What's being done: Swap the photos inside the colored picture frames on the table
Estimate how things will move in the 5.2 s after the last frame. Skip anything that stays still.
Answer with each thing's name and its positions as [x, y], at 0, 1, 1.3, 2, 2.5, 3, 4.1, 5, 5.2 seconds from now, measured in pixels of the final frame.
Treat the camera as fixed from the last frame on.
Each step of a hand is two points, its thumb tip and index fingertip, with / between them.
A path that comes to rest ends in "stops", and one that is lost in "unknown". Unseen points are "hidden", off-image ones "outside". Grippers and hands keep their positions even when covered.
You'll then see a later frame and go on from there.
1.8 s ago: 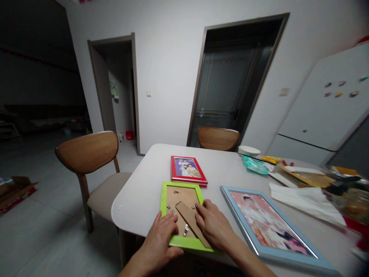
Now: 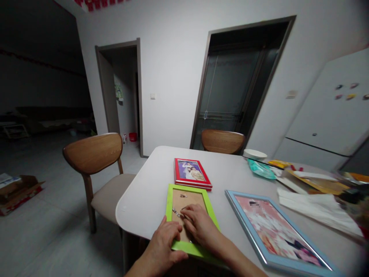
lime green picture frame: [191, 219] [192, 221] [193, 222] [199, 217] [278, 218] [273, 219] [279, 225] [258, 196] [257, 194]
left hand: [187, 258]/[182, 244] [187, 262]/[186, 238] [188, 264]/[187, 238] [187, 248]/[191, 233] [271, 252]/[262, 218] [269, 254]/[261, 223] [262, 232]/[255, 231] [252, 214]/[246, 198] [208, 181]/[203, 171]
right hand: [184, 218]/[179, 218] [184, 194]/[185, 197] [186, 192]/[189, 193] [228, 223]/[224, 205] [329, 234]/[308, 212] [327, 230]/[312, 208] [324, 267]/[298, 248] [274, 226]/[271, 211] [277, 226]/[274, 208]

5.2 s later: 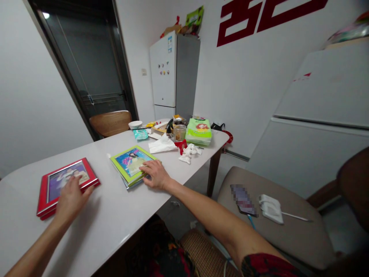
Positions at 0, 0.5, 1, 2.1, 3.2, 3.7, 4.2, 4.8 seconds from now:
larger red picture frame: [68, 182] [74, 192] [76, 234] [87, 240] [52, 264] [82, 247] [79, 248] [77, 249]
purple wedding photo with beige paper backing: [68, 180] [74, 191] [77, 233] [88, 239] hidden hidden hidden hidden
larger brown backing board with stand: hidden hidden hidden hidden outside [63, 261] stops
left hand: [86, 186]/[77, 179] [72, 214]/[72, 211] outside/[70, 275] outside outside outside outside outside
right hand: [144, 180]/[139, 169] [117, 205]/[108, 197] [91, 219]/[101, 202] [92, 242]/[104, 214] outside [93, 245]/[97, 229] [96, 228]/[93, 227] [76, 276]/outside

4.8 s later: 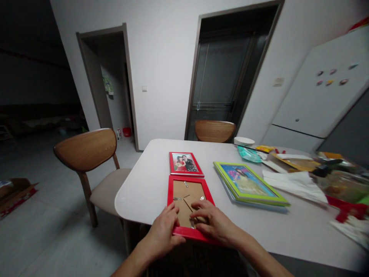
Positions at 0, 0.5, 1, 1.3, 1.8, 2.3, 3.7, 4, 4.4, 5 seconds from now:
larger red picture frame: [191, 205] [192, 205] [193, 209] [193, 210] [193, 209] [193, 208] [197, 201] [197, 204] [201, 207] [201, 208]
purple wedding photo with beige paper backing: hidden hidden hidden hidden hidden hidden [194, 196] [189, 192] [171, 200] [174, 202]
larger brown backing board with stand: [190, 203] [191, 203] [191, 208] [191, 208] [191, 207] [193, 206] [144, 198] stops
left hand: [182, 245]/[181, 230] [183, 245]/[182, 229] [182, 250]/[181, 229] [183, 249]/[182, 230] [184, 249]/[183, 231] [182, 244]/[182, 215] [207, 229]/[201, 201] [200, 213]/[205, 192] [154, 207]/[151, 191] [170, 229]/[174, 208]
right hand: [197, 222]/[190, 216] [185, 208]/[181, 205] [185, 187]/[184, 188] [188, 187]/[185, 185] [193, 203]/[192, 198] [198, 212]/[193, 199] [211, 192]/[215, 182] [207, 195]/[209, 183] [217, 201]/[216, 192] [210, 200]/[208, 191]

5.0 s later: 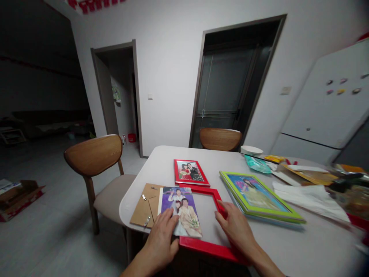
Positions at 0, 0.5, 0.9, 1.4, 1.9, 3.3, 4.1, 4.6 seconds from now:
larger red picture frame: [208, 219] [207, 217] [207, 217] [207, 217] [207, 217] [199, 217] stops
purple wedding photo with beige paper backing: [179, 211] [176, 203] [186, 197] [210, 215] [204, 209] [196, 214] [197, 210] [197, 210]
larger brown backing board with stand: [149, 206] [149, 206] [149, 206] [149, 206] [149, 206] [149, 206] [151, 205] [164, 202]
left hand: [175, 240]/[179, 217] [170, 224]/[180, 206] [175, 202]/[177, 195] [193, 235]/[193, 215] [195, 241]/[193, 218] [193, 256]/[195, 231] [143, 234]/[146, 211] [164, 229]/[162, 209]
right hand: [216, 211]/[214, 201] [185, 200]/[180, 197] [199, 199]/[194, 196] [219, 207]/[209, 198] [214, 201]/[205, 195] [194, 205]/[192, 198] [158, 226]/[161, 214] [184, 225]/[177, 212]

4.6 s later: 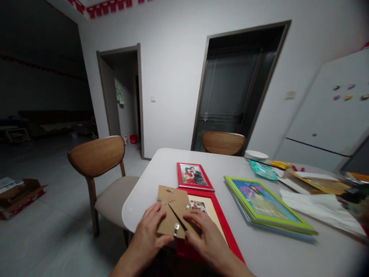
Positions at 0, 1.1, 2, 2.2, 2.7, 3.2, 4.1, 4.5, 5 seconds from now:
larger red picture frame: [206, 225] [203, 216] [203, 221] [203, 223] [202, 220] [203, 224] [215, 196] [263, 196] [267, 196]
purple wedding photo with beige paper backing: [206, 215] hidden hidden hidden hidden hidden hidden [264, 195] [268, 195]
larger brown backing board with stand: [175, 212] [203, 216] [202, 220] [202, 221] [201, 220] [202, 223] hidden hidden hidden
left hand: [168, 237]/[167, 216] [201, 256]/[198, 235] [200, 260]/[196, 231] [199, 262]/[196, 236] [199, 263]/[197, 232] [199, 267]/[195, 234] [221, 218]/[216, 211] [248, 212]/[239, 194] [245, 205]/[235, 191]
right hand: [191, 233]/[183, 219] [208, 249]/[199, 237] [215, 218]/[215, 224] [208, 217]/[204, 214] [193, 217]/[184, 212] [195, 196]/[196, 199] [215, 212]/[206, 205] [276, 193]/[272, 185] [283, 193]/[280, 188]

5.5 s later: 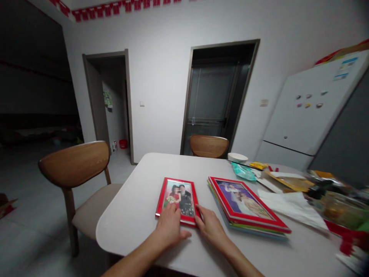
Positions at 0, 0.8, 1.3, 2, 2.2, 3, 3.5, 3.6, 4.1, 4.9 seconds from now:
smaller red picture frame: [178, 199] [180, 214] [182, 220] [183, 221] [183, 221] [183, 223] [184, 223] [183, 222] [184, 224] [189, 222]
smaller brown backing board with stand: hidden [182, 213] [181, 219] [181, 219] [182, 221] [181, 223] [182, 221] [182, 221] [184, 221] [171, 219]
left hand: [191, 236]/[184, 214] [175, 228]/[165, 207] [169, 253]/[167, 229] [173, 257]/[172, 247] [173, 257]/[172, 247] [173, 259]/[172, 245] [174, 258]/[172, 246] [174, 257]/[172, 245] [174, 259]/[173, 245] [161, 218]/[159, 209]
right hand: [197, 215]/[194, 205] [189, 223]/[186, 210] [188, 236]/[182, 223] [174, 219]/[171, 217] [168, 211]/[167, 214] [179, 205]/[175, 202] [196, 214]/[192, 216] [196, 213]/[191, 216] [188, 222]/[188, 216] [179, 227]/[175, 216]

